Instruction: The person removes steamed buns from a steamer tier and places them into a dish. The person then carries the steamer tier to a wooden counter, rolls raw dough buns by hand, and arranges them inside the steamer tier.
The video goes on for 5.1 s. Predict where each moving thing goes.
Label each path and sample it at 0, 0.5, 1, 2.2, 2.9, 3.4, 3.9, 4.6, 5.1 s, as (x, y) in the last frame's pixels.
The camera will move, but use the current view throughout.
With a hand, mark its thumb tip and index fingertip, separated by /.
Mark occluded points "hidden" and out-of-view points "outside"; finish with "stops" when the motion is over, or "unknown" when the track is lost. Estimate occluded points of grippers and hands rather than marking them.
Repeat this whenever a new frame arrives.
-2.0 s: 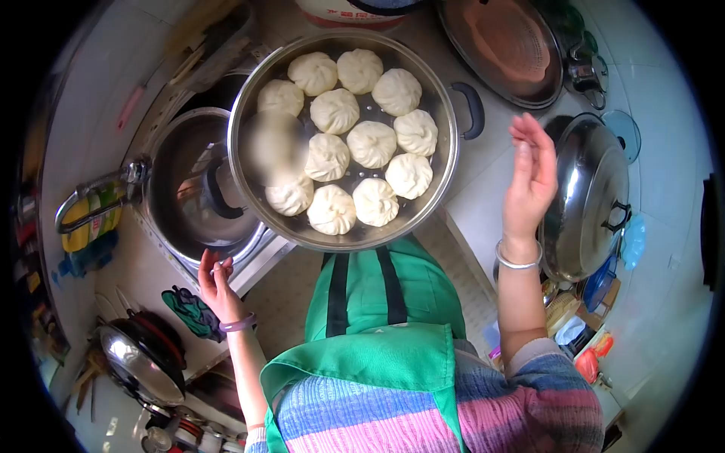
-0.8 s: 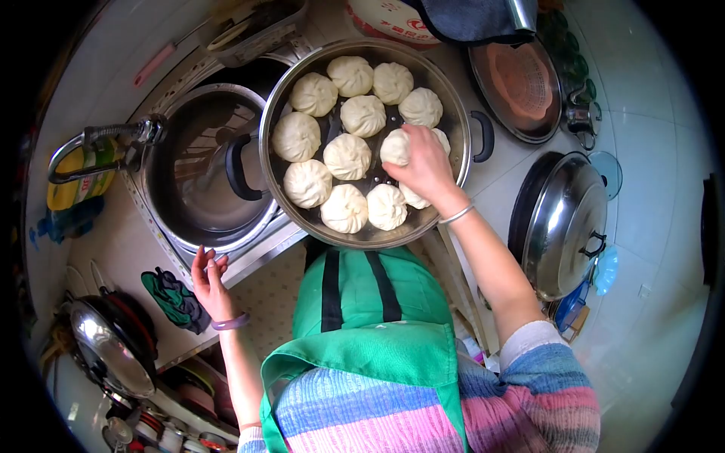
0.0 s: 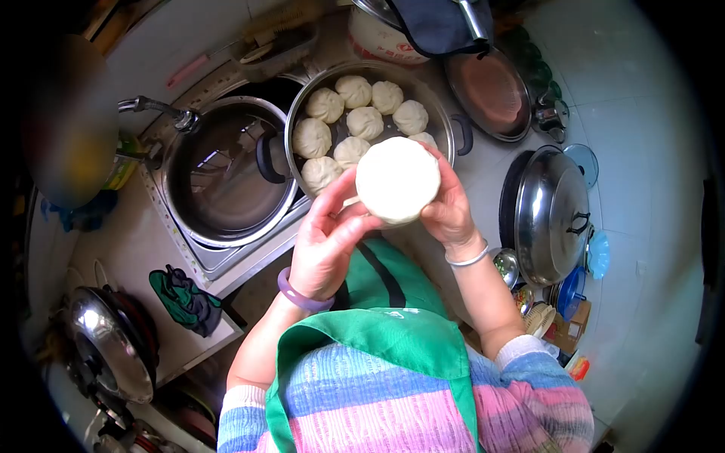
white pleated steamed bun: (398, 179) (380, 224) (518, 119) (484, 71) stops
left hand: (362, 220)/(351, 169) (377, 264)/(334, 198) (497, 114)/(486, 100) (489, 70)/(480, 66) (436, 190)/(444, 167) (353, 152)/(341, 123) (343, 214)/(338, 181) (317, 236)/(304, 200) (312, 239)/(302, 202)
right hand: (422, 214)/(415, 136) (419, 253)/(405, 180) (538, 129)/(526, 113) (492, 81)/(491, 78) (543, 118)/(552, 102) (501, 166)/(509, 142) (459, 206)/(461, 181) (447, 201)/(446, 177) (451, 202)/(449, 180)

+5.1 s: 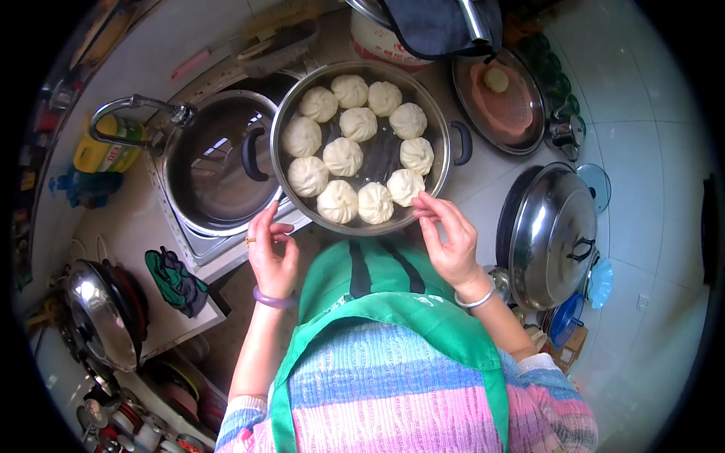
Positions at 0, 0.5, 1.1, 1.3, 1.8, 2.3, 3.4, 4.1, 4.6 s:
white pleated bun with yellow-stained base: (342, 156) (342, 156) (342, 156) (342, 156) (342, 156) (346, 155) (428, 143) (514, 103) (512, 97)
left hand: (284, 240)/(274, 203) (296, 235)/(278, 203) (309, 226)/(293, 194) (301, 238)/(283, 209) (298, 249)/(277, 224) (364, 172)/(342, 140) (425, 129)/(427, 111) (511, 83)/(511, 91) (508, 91)/(508, 93)
right hand: (423, 218)/(422, 194) (450, 198)/(451, 173) (405, 163)/(397, 131) (369, 133)/(350, 120) (358, 131)/(345, 126) (398, 123)/(404, 81) (447, 174)/(460, 133) (519, 114)/(525, 109) (516, 105)/(531, 103)

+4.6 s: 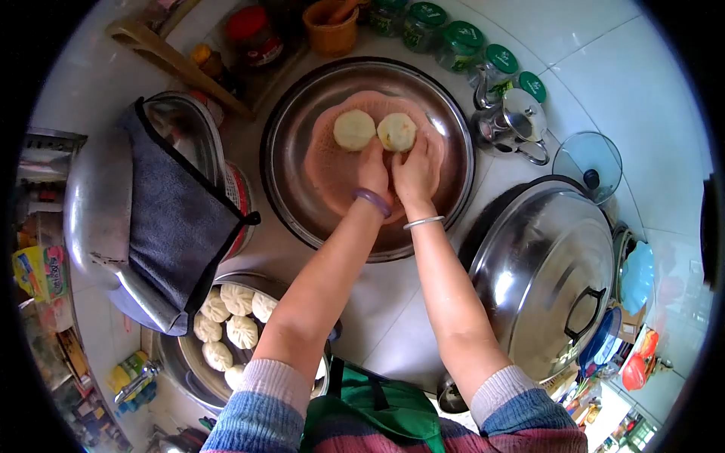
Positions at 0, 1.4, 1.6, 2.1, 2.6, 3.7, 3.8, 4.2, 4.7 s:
white pleated steamed bun: (241, 332) (240, 328) (253, 349) (258, 351) (210, 408) (338, 171) stops
left hand: (376, 140)/(384, 134) (257, 336)/(219, 326) (269, 358)/(224, 343) (232, 413)/(198, 408) (199, 412)/(219, 395) (332, 167)/(329, 164) (331, 169)/(326, 163) (336, 349)/(330, 328) (254, 415)/(240, 406)
right hand: (400, 154)/(422, 130) (275, 400)/(254, 390) (263, 391)/(242, 382) (270, 364)/(239, 352) (210, 424)/(197, 390) (357, 179)/(354, 163) (354, 177)/(353, 160) (366, 179)/(372, 152) (247, 364)/(226, 350)

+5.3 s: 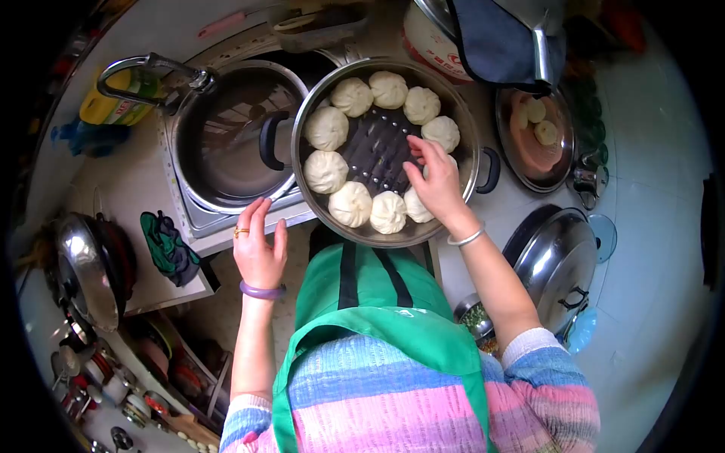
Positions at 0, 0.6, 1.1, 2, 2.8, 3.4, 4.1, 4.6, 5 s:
white pleated steamed bun: (419, 205) (419, 205) (419, 205) (429, 198) (446, 193) (463, 198) (433, 199) (470, 177) (535, 167)
left hand: (278, 221)/(268, 201) (298, 198)/(290, 174) (381, 214)/(395, 181) (355, 197)/(355, 164) (452, 198)/(431, 154) (432, 170)/(401, 142) (387, 170)/(369, 141) (422, 150)/(445, 157) (529, 151)/(523, 145)
right hand: (408, 165)/(412, 140) (483, 164)/(492, 146) (457, 179)/(460, 157) (420, 201)/(413, 183) (503, 185)/(519, 159) (475, 194)/(480, 170) (425, 200)/(424, 186) (470, 204)/(488, 153) (532, 188)/(548, 167)

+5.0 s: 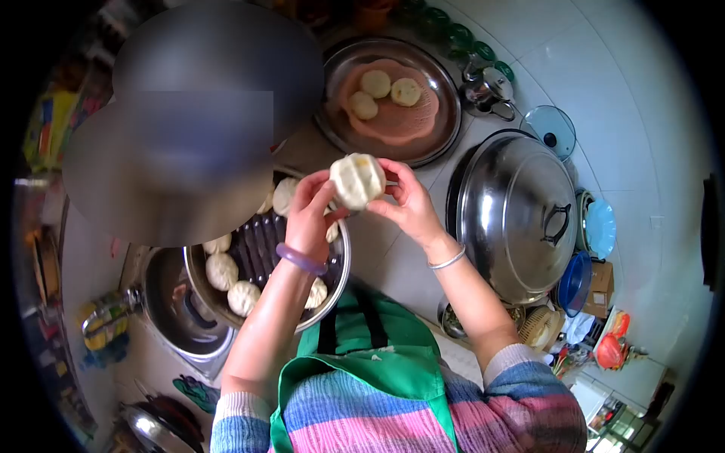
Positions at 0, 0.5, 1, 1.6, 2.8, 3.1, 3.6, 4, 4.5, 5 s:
white pleated steamed bun: (357, 180) (397, 114) (389, 122) stops
white pleated steamed bun: (317, 225) (317, 225) (317, 225) (317, 225) (297, 247) (288, 259) (418, 133) (415, 118) (414, 115) (414, 109)
left hand: (328, 181)/(330, 172) (394, 112)/(393, 113) (393, 114)/(391, 115) (298, 244)/(282, 209) (245, 284)/(234, 269) (237, 259)/(273, 243) (396, 131)/(405, 133) (414, 115)/(422, 120) (426, 130)/(428, 131) (390, 179)/(390, 176)
right hand: (367, 206)/(377, 161) (407, 117)/(404, 104) (395, 120)/(395, 120) (387, 152)/(387, 135) (289, 267)/(280, 221) (292, 282)/(281, 224) (434, 123)/(425, 111) (416, 97)/(414, 102) (414, 95)/(414, 96) (417, 115)/(416, 80)

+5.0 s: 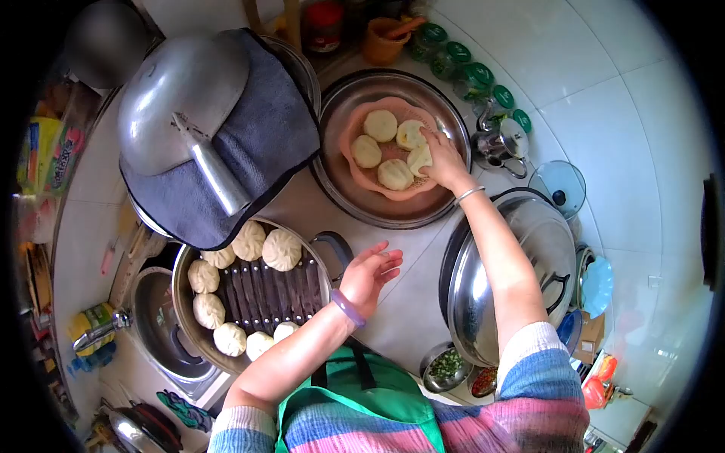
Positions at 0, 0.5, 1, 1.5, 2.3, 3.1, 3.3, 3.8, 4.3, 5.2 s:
white pleated steamed bun: (292, 338) (292, 338) (292, 338) (292, 338) (295, 344) (322, 295) (354, 234) (368, 120) (366, 122) (340, 149)
left hand: (385, 253)/(386, 243) (355, 280)/(362, 265) (229, 368)/(230, 353) (226, 390)/(213, 374) (293, 349)/(311, 330) (289, 270)/(321, 262) (318, 209)/(340, 211) (344, 101)/(347, 111) (342, 109)/(339, 114) (294, 268)/(275, 227)
right hand: (424, 170)/(427, 130) (444, 160)/(438, 146) (342, 441)/(322, 391) (270, 387)/(254, 358) (368, 384)/(353, 359) (354, 295)/(344, 271) (382, 233)/(374, 216) (382, 122)/(379, 118) (378, 127)/(379, 123) (356, 268)/(352, 246)

